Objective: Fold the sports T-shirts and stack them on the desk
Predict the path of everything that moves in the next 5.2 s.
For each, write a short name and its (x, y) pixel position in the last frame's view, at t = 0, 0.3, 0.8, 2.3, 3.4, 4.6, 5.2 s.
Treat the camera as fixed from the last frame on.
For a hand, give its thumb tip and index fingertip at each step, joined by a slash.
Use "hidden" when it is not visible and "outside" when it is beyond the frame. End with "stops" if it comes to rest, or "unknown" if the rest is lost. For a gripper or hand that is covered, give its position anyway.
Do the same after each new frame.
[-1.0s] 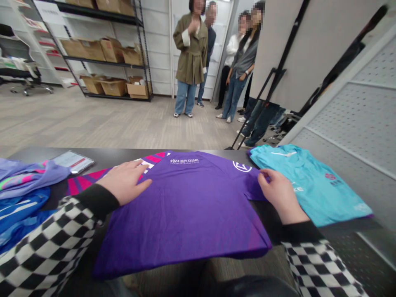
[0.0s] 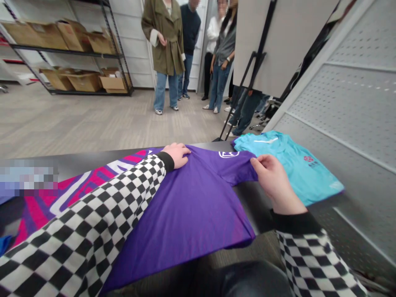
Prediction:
purple sports T-shirt with pink striped sleeve: (179, 206) (165, 211) (166, 207) (150, 211) (158, 209) (156, 208) (153, 207)
left hand: (187, 158)/(191, 153) (183, 152)/(188, 152) (169, 188)/(155, 192) (210, 278)/(221, 276) (247, 291)/(246, 278) (229, 267)/(226, 271) (222, 265)/(220, 290)
right hand: (252, 157)/(254, 161) (182, 201)/(168, 187) (204, 165)/(193, 163) (191, 159)/(183, 157) (194, 168)/(188, 165) (192, 156)/(185, 153) (186, 155)/(181, 152)

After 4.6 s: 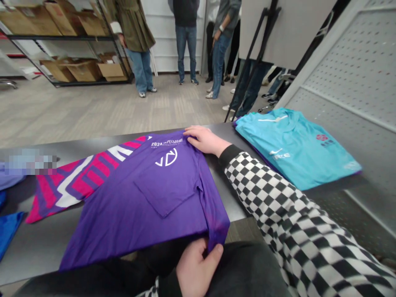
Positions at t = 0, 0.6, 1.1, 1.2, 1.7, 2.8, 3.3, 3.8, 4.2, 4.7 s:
purple sports T-shirt with pink striped sleeve: (152, 190) (149, 189) (148, 188) (148, 188) (150, 189) (160, 193) (161, 194) (152, 189) (149, 190) (148, 193)
left hand: (222, 244)/(221, 247) (214, 242)/(212, 263) (206, 260)/(201, 270) (204, 257)/(199, 275) (183, 272)/(180, 279) (142, 169)/(136, 174) (132, 167)/(131, 163) (179, 244)/(185, 250) (196, 251)/(192, 240) (178, 250)/(177, 262)

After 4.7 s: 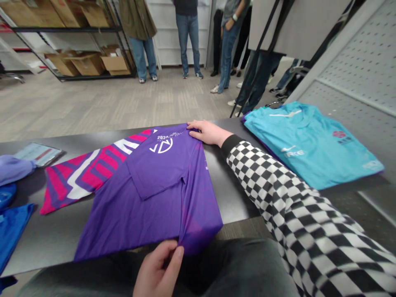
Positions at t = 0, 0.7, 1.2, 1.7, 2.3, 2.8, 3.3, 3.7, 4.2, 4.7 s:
purple sports T-shirt with pink striped sleeve: (155, 188) (164, 187) (159, 190) (160, 189) (167, 187) (170, 185) (163, 186) (181, 188) stops
left hand: (186, 246)/(184, 258) (148, 180)/(146, 178) (132, 156)/(129, 159) (130, 151)/(132, 146) (142, 164)/(140, 148) (78, 169)/(71, 173) (108, 144)/(106, 144) (197, 131)/(192, 131) (146, 138)/(149, 137) (140, 132)/(142, 133)
right hand: (189, 133)/(184, 130) (190, 134)/(185, 130) (190, 129)/(185, 128) (190, 131)/(186, 127) (181, 153)/(179, 136) (190, 137)/(186, 123) (205, 130)/(201, 125) (199, 134)/(195, 134) (198, 141)/(200, 144) (201, 142)/(200, 143)

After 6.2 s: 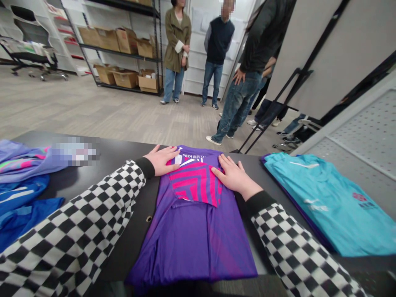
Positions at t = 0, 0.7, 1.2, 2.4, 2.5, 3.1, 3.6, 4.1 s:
purple sports T-shirt with pink striped sleeve: (195, 213) (198, 205) (163, 229) (190, 215) (188, 215) (188, 220) (191, 221) (194, 222)
left hand: (180, 165)/(180, 151) (194, 182)/(198, 165) unknown
right hand: (212, 168)/(217, 156) (146, 295)/(139, 272) (141, 279)/(149, 283) outside (161, 291)/outside (163, 290)/(162, 294) (166, 295)/outside (174, 292)/(171, 296)

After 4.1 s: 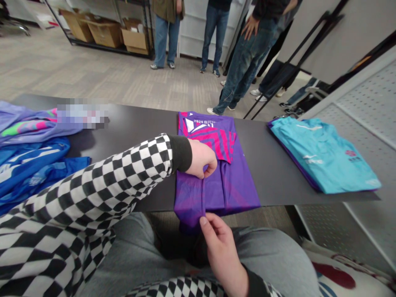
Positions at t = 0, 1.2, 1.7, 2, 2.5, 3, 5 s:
purple sports T-shirt with pink striped sleeve: (219, 167) (220, 166) (218, 168) (221, 171) (221, 171) (219, 174) (230, 173)
left hand: (201, 176)/(202, 177) (203, 176)/(206, 176) (204, 178)/(206, 174) (206, 188)/(211, 186) (179, 229)/(174, 215) (185, 225)/(184, 219) unknown
right hand: (201, 217)/(197, 222) (199, 217)/(200, 221) (195, 215)/(192, 217) (195, 231)/(195, 232) (242, 225)/(233, 209) (234, 230)/(229, 224) (275, 150)/(258, 150)

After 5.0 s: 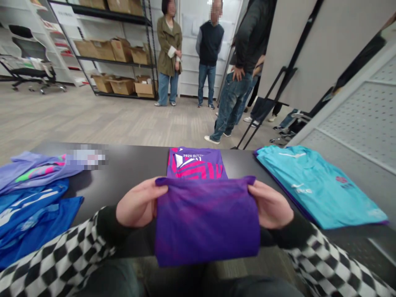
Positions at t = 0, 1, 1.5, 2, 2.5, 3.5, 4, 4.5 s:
purple sports T-shirt with pink striped sleeve: (206, 210) (199, 182) (195, 176) (191, 219) (189, 261) (195, 186) (196, 190) (208, 192)
right hand: (244, 186)/(233, 185) (216, 151)/(216, 146) (222, 225)/(213, 195) (246, 265)/(228, 254) (237, 197)/(233, 199) (207, 167)/(201, 163) (209, 163)/(204, 159) unknown

